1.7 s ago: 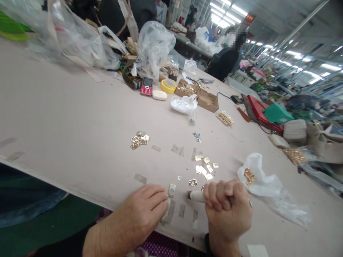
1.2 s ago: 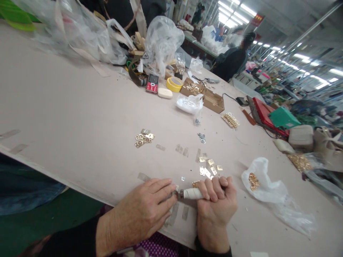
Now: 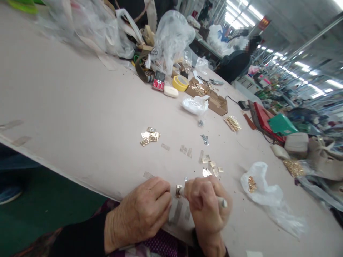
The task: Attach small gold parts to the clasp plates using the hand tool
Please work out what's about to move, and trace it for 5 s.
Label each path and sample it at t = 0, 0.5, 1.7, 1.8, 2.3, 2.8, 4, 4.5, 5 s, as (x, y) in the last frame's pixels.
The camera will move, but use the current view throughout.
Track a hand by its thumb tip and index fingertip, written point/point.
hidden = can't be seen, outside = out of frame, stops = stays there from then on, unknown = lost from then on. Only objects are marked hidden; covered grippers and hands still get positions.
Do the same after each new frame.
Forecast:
white-handled hand tool: (201, 198) (228, 224) (264, 205) stops
gold clasp plate: (178, 191) (180, 195) (153, 147) stops
gold clasp plate: (199, 185) (199, 185) (199, 185) (199, 185) (199, 185) (199, 185) (199, 185) (198, 185) (209, 188)
small gold twist knob: hidden hidden hidden hidden hidden (189, 203) (186, 171) (189, 180) (217, 204)
left hand: (170, 203)/(166, 211) (175, 199)/(178, 198) unknown
right hand: (217, 185)/(216, 211) (212, 196)/(206, 216) (259, 181)/(254, 181) unknown

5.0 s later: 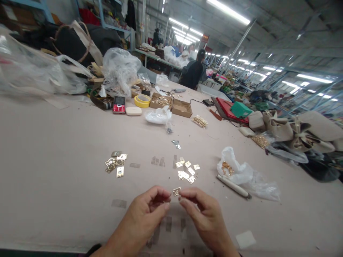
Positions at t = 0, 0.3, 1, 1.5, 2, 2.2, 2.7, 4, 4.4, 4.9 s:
white-handled hand tool: (234, 186) (234, 186) (234, 186) (234, 186) (234, 186) (234, 186) (234, 186) (234, 186) (226, 184) (228, 183)
gold clasp plate: (177, 191) (181, 191) (185, 201) (181, 205) (170, 214) hidden hidden (153, 200) (157, 197) (158, 198)
small gold twist knob: (188, 203) (208, 211) (187, 209) (180, 210) hidden hidden hidden hidden hidden hidden
small silver washer: (162, 190) (162, 190) (162, 190) (162, 190) (162, 190) (162, 190) hidden (155, 199) hidden hidden
left hand: (171, 202)/(171, 198) (175, 192)/(182, 189) (186, 199)/(183, 203) (177, 211)/(183, 209) (167, 214)/(170, 220) (146, 199)/(150, 200) (146, 196)/(153, 196) (151, 213)/(160, 203) (146, 214)/(161, 204) (148, 213)/(162, 203)
right hand: (182, 201)/(179, 199) (210, 206)/(207, 207) (189, 212)/(184, 210) (184, 213)/(179, 214) (177, 217)/(173, 215) (175, 199)/(170, 194) (165, 190)/(160, 185) (164, 192)/(153, 191) (223, 185)/(221, 180) (226, 181)/(226, 176)

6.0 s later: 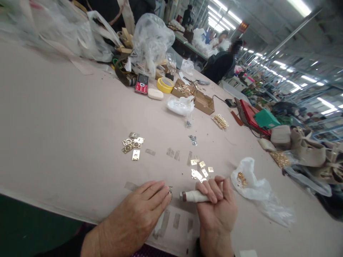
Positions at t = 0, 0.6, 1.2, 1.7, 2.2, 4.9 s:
white-handled hand tool: (203, 196) (192, 192) (200, 194) (188, 194) (191, 193) (228, 228)
gold clasp plate: (170, 190) (169, 188) (171, 191) (169, 187) (169, 191) (172, 200)
left hand: (165, 212)/(174, 197) (165, 216)/(173, 199) (164, 215)/(174, 199) (165, 214)/(173, 198) (162, 198)/(168, 198) (165, 206)/(172, 203)
right hand: (225, 178)/(222, 182) (212, 172)/(209, 174) (218, 179)/(211, 179) (179, 185)/(173, 191) (188, 179)/(181, 188) (199, 197)/(195, 203)

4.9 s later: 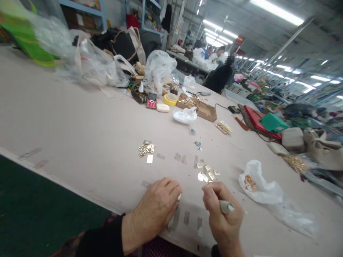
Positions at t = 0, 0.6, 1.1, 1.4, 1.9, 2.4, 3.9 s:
white-handled hand tool: (221, 204) (244, 194) (249, 199) stops
gold clasp plate: (180, 197) hidden hidden hidden (152, 166) stops
gold clasp plate: hidden (205, 194) (205, 194) (205, 194) (205, 194) hidden (193, 189)
small gold twist knob: hidden hidden hidden hidden (240, 191) hidden (194, 193)
left hand: (173, 202)/(179, 200) (170, 196)/(178, 191) unknown
right hand: (200, 189)/(198, 195) (245, 189)/(242, 187) (245, 183)/(241, 184) (257, 186)/(250, 182) (245, 190)/(237, 185) (223, 196)/(219, 195) (197, 195)/(192, 196)

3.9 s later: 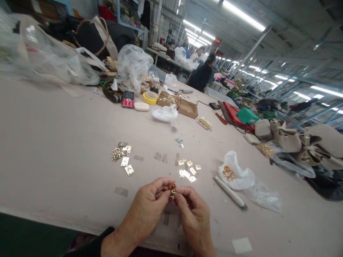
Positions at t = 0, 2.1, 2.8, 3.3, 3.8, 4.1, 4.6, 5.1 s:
white-handled hand tool: (230, 193) (230, 193) (230, 193) (230, 193) (230, 193) (230, 193) (226, 189) (187, 197)
gold clasp plate: (172, 188) (163, 193) (162, 195) (162, 195) (162, 197) (162, 192) stops
small silver washer: hidden (180, 143) (164, 193) (164, 194) (163, 197) (162, 192) (164, 192) hidden
left hand: (175, 190)/(176, 184) (160, 205)/(167, 198) (158, 210)/(169, 199) (158, 213)/(167, 201) (158, 213)/(166, 201) (154, 208)/(165, 202) (156, 209)/(166, 200) (159, 209)/(167, 198)
right hand: (176, 194)/(172, 195) (184, 147)/(180, 144) (168, 192)/(167, 191) (168, 195)/(164, 196) (167, 196)/(162, 199) (208, 182)/(209, 179) (224, 187)/(225, 184) (209, 180)/(206, 187)

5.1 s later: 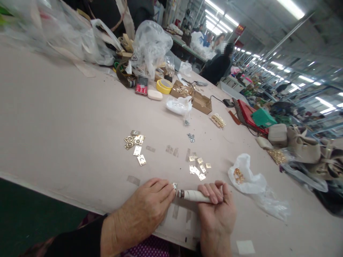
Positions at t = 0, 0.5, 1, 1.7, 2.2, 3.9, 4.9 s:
white-handled hand tool: (200, 196) (192, 185) (192, 168) (169, 157) (174, 166) (235, 204) (187, 169)
gold clasp plate: (175, 188) (176, 187) (173, 186) (174, 185) (174, 186) (184, 196) (174, 193)
left hand: (170, 203)/(178, 193) (171, 208)/(178, 193) (172, 211)/(179, 195) (169, 208)/(177, 193) (169, 199)/(173, 200) (175, 215)/(184, 207) (168, 214)/(174, 205)
right hand: (225, 182)/(220, 188) (221, 180)/(217, 183) (222, 179)/(214, 182) (195, 179)/(187, 183) (202, 175)/(193, 179) (234, 187)/(223, 193) (209, 182)/(201, 190)

